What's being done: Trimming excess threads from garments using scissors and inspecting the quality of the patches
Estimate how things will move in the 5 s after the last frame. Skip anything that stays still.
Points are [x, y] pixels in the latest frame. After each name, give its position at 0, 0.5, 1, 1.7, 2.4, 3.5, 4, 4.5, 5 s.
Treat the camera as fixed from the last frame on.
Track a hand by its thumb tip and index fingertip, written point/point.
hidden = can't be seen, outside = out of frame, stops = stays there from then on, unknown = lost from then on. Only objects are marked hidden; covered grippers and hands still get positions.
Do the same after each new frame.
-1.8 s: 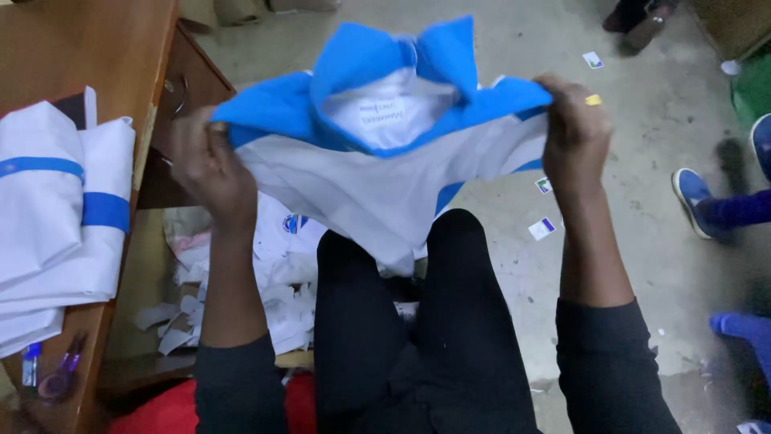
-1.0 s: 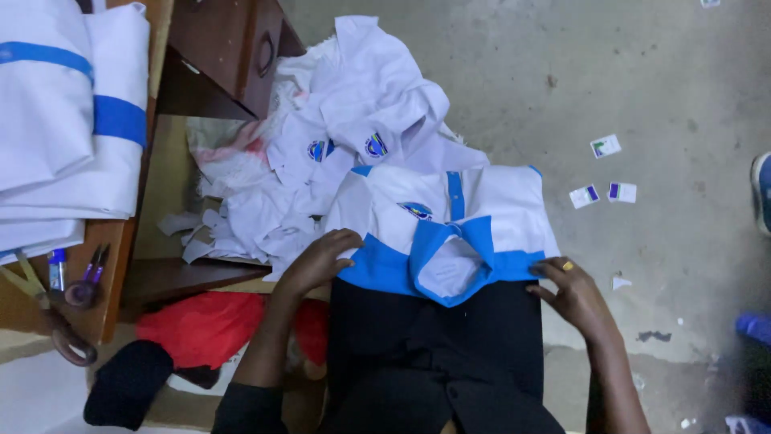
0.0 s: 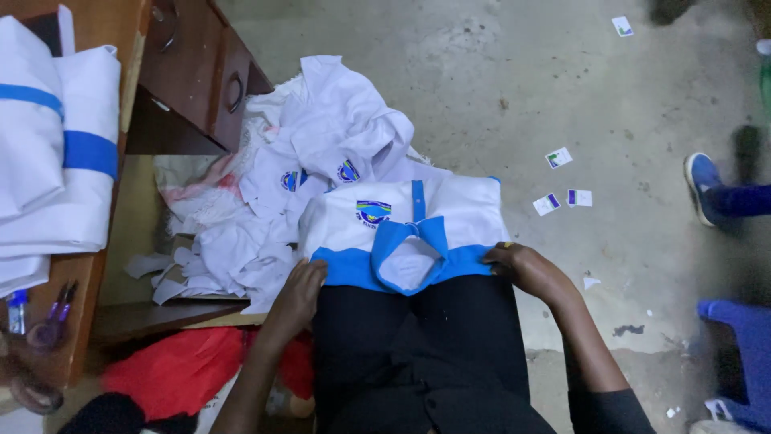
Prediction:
white shirt with blue collar: [407, 227] [419, 220] [419, 198] [420, 144] [378, 151] [450, 260] [438, 249] [435, 255] [416, 241]
left hand: [317, 277]/[328, 268] [339, 241]/[340, 240] [333, 190]/[323, 162] [308, 102]/[312, 100] [256, 115]/[248, 91] [494, 183]/[499, 150] [401, 306]/[408, 292] [387, 308]/[392, 290] [261, 272]/[255, 262]
right hand: [496, 268]/[487, 258] [524, 252]/[512, 245] [575, 158]/[554, 140] [528, 107]/[526, 97] [500, 135]/[485, 123] [546, 314]/[535, 315] [530, 309]/[519, 295] [489, 337]/[477, 336] [530, 255]/[517, 249]

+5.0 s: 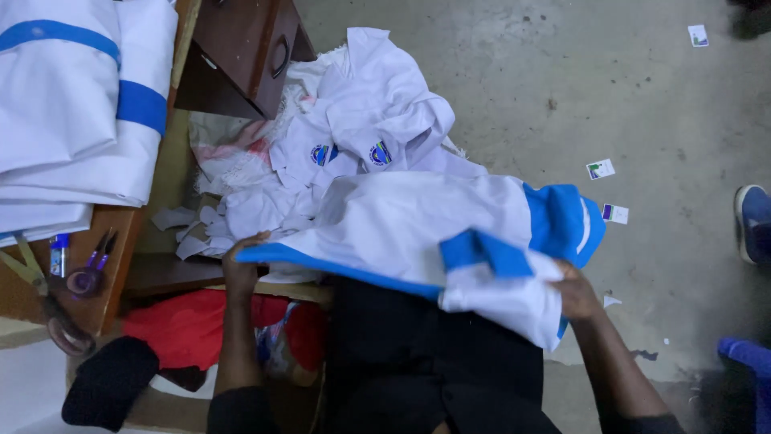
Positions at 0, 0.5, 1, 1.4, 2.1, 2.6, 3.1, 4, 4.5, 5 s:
white shirt with blue collar: [434, 241] [432, 219] [443, 232] [446, 253] [447, 250] [460, 246] [456, 251] [443, 245] [446, 256] [444, 250]
left hand: [271, 250]/[266, 238] [294, 232]/[297, 221] [276, 212]/[274, 210] [292, 257]/[300, 254] [337, 238]/[339, 232] [468, 196]/[458, 188] [391, 257]/[395, 250] [395, 257]/[384, 235] [409, 228]/[402, 209] [377, 177]/[377, 191]
right hand: [550, 272]/[537, 263] [559, 257]/[553, 258] [583, 255]/[602, 253] [562, 306]/[579, 301] [562, 284]/[565, 275] [501, 282]/[478, 287] [548, 315]/[531, 317] [493, 281]/[511, 251] [497, 239]/[511, 215] [514, 176]/[513, 191]

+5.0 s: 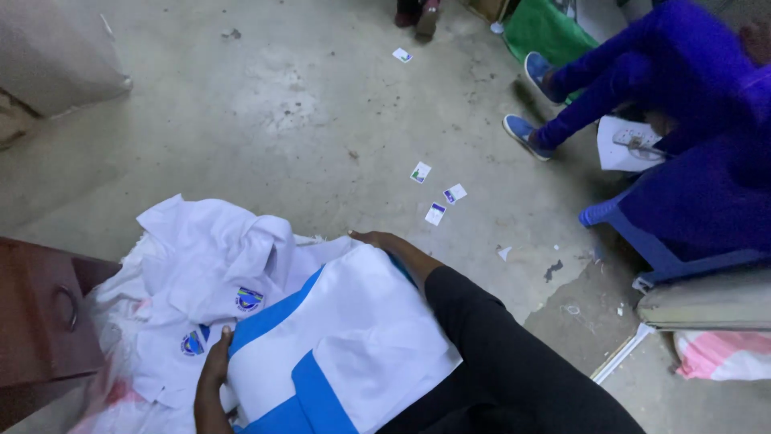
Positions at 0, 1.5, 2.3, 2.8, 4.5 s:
white shirt with blue collar: [337, 338] [340, 370] [350, 377] [331, 380] [345, 360]
left hand: [225, 327]/[239, 335] outside [329, 284]/[368, 285] [283, 432]/[264, 422] outside
right hand: [346, 237]/[358, 245] [443, 309]/[440, 313] [431, 305]/[418, 301] [354, 338]/[354, 305] [265, 424]/[263, 380]

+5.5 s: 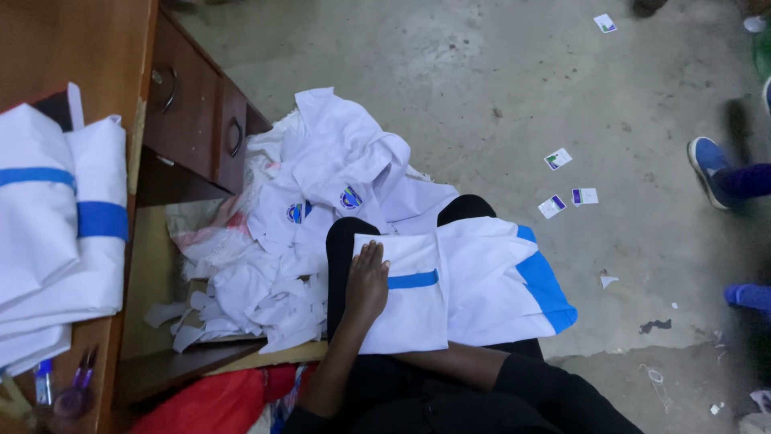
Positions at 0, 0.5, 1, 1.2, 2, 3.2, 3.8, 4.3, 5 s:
white shirt with blue collar: [452, 287] [458, 286] [463, 299] [491, 311] [551, 312] [423, 272] [360, 321] outside outside
left hand: [388, 261]/[380, 245] [360, 280]/[347, 282] [349, 304]/[344, 285] [387, 295]/[379, 272] [526, 287]/[524, 262] [376, 272]/[365, 235] [349, 344]/[330, 305] outside [339, 235]/[343, 234]
right hand: [376, 332]/[382, 302] [395, 316]/[396, 290] [399, 328]/[402, 290] [424, 340]/[418, 302] [584, 345]/[561, 348] [512, 235]/[527, 208] [413, 309]/[423, 274] [363, 264]/[347, 247] [389, 313]/[399, 297]

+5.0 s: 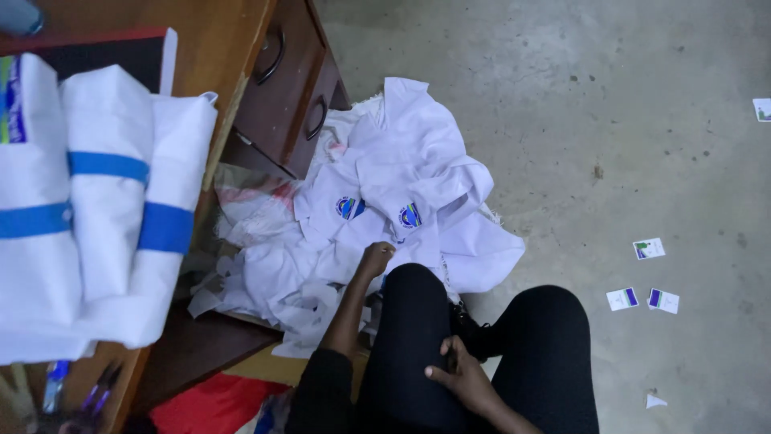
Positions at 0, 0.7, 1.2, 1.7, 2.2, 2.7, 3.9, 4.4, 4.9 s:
white garment with round logo patch: [424, 175] [423, 187] [433, 258] [495, 396] [479, 391] [453, 410] [459, 369] [458, 364] [458, 386]
purple thread snips: [96, 398] [96, 398] [96, 398] [96, 398] [96, 398] [96, 398] [96, 398] [89, 361] outside
left hand: [389, 251]/[393, 250] [385, 191]/[388, 184] [483, 406]/[480, 391] outside outside/[471, 403] outside [213, 369]/[213, 350] [130, 350]/[92, 350] outside/[395, 426]
right hand: [427, 372]/[442, 357] [428, 374]/[447, 366] [552, 395]/[496, 328] [571, 428]/[577, 433] outside/[554, 432] outside/[526, 426] outside outside outside

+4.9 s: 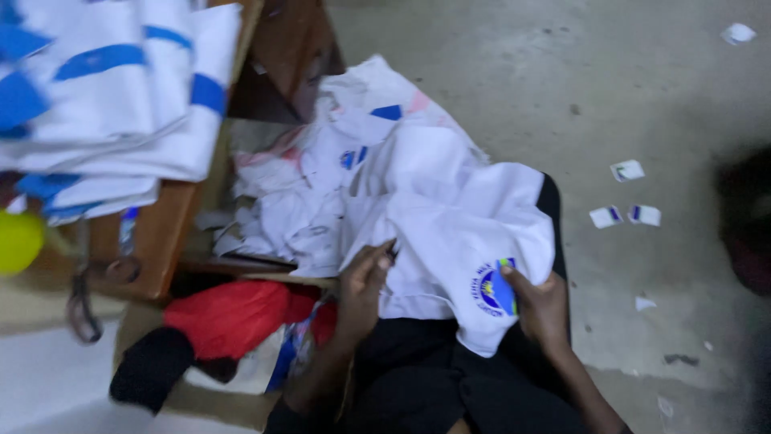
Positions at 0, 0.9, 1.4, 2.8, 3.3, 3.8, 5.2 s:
white garment with round logo patch: [446, 229] [442, 218] [443, 217] [435, 217] [452, 216] [460, 211] [469, 218]
purple thread snips: [383, 256] [483, 282] [464, 269] [476, 274] [473, 270] [475, 258] [484, 250]
left hand: [386, 264]/[394, 243] [480, 302]/[477, 275] [458, 285]/[459, 260] [469, 287]/[475, 267] [464, 286]/[482, 269] [456, 269]/[485, 263] [477, 268]/[490, 269]
right hand: [508, 272]/[509, 267] [514, 277]/[506, 275] [516, 273]/[506, 272] [506, 276]/[500, 274] [492, 290]/[504, 281] [498, 292]/[506, 281] [502, 292]/[507, 284]

